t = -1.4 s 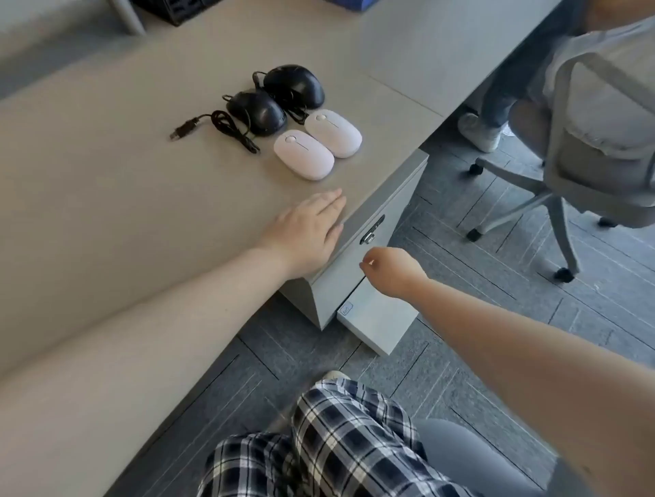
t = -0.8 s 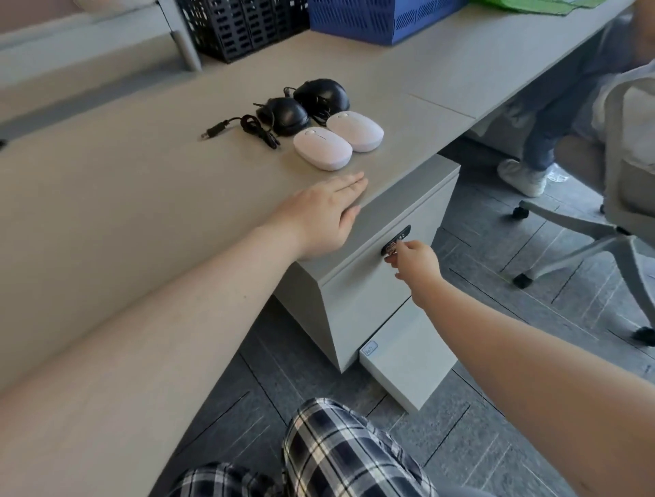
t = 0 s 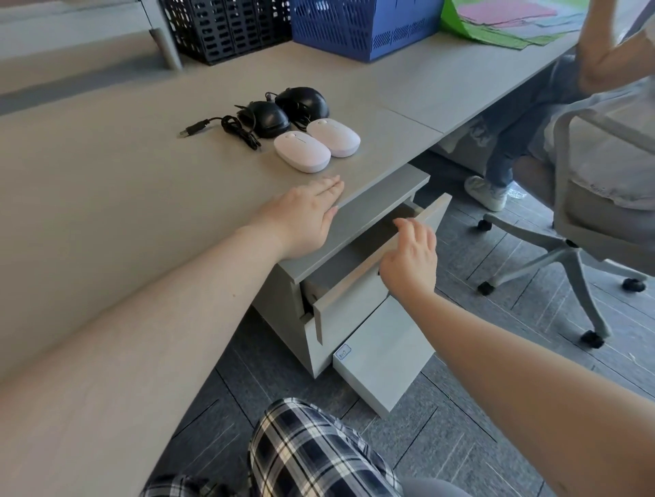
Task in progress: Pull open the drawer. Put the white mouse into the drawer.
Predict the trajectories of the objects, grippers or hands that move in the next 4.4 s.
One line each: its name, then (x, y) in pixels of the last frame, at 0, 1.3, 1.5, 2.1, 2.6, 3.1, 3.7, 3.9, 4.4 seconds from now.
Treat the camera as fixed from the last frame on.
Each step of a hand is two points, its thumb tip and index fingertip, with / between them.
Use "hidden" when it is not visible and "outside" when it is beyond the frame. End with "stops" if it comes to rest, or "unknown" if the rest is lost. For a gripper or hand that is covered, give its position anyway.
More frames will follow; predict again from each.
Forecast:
beige cabinet drawer: (375, 264) (433, 330) stops
white wireless mouse: (302, 152) (302, 152) (302, 152) (307, 148) (316, 160) (419, 241) (384, 296) (382, 289) (379, 289)
white wireless mouse: (334, 137) (334, 137) (334, 137) (334, 134) (351, 136) (449, 221) (395, 269) stops
left hand: (332, 203)/(342, 177) (344, 212)/(340, 186) (341, 192)/(333, 190) (338, 158)/(286, 126) (352, 174)/(288, 146) (450, 261)/(389, 204) (404, 301)/(370, 271) (399, 305)/(358, 262) (399, 248)/(395, 260)
right hand: (398, 252)/(395, 222) (492, 315)/(502, 328) (475, 279)/(486, 298) (336, 142)/(349, 110) (355, 147)/(367, 129) (453, 237)/(471, 216) (398, 285)/(405, 264) (402, 292)/(404, 272) (409, 235)/(413, 251)

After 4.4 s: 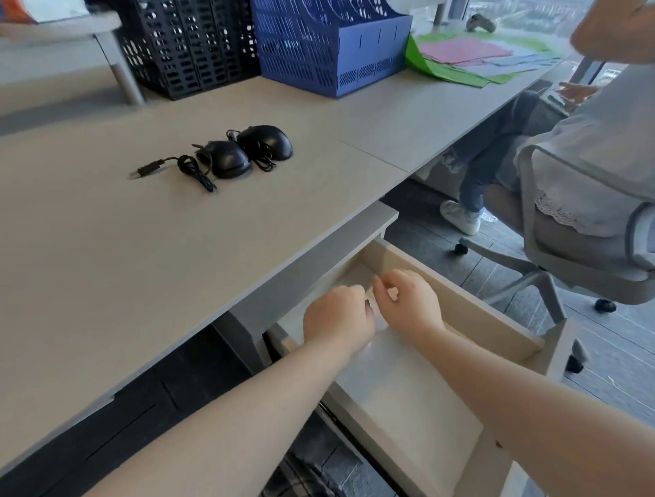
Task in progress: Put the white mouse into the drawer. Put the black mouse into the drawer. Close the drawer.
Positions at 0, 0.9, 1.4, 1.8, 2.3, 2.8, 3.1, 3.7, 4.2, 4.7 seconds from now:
black wired mouse: (223, 159) (211, 155) (224, 162) (293, 206) (395, 319) (404, 376) (402, 375) (404, 374) (420, 408) (420, 408)
black wired mouse: (264, 143) (256, 139) (261, 145) (335, 179) (439, 295) (437, 338) (431, 344) (426, 354) (439, 362) (443, 374)
left hand: (365, 294)/(362, 308) (249, 168)/(227, 129) (253, 171)/(243, 156) (328, 214)/(316, 204) (427, 319)/(414, 301) (430, 373)/(406, 348) (426, 372)/(384, 342) (425, 374)/(382, 358) (413, 350)/(378, 343) (398, 306)/(383, 296)
right hand: (377, 277)/(382, 294) (253, 152)/(267, 122) (262, 158)/(266, 127) (331, 194)/(340, 156) (431, 308)/(438, 275) (431, 351)/(435, 319) (429, 365)/(431, 329) (424, 380)/(423, 342) (437, 357)/(434, 331) (521, 360)/(523, 329)

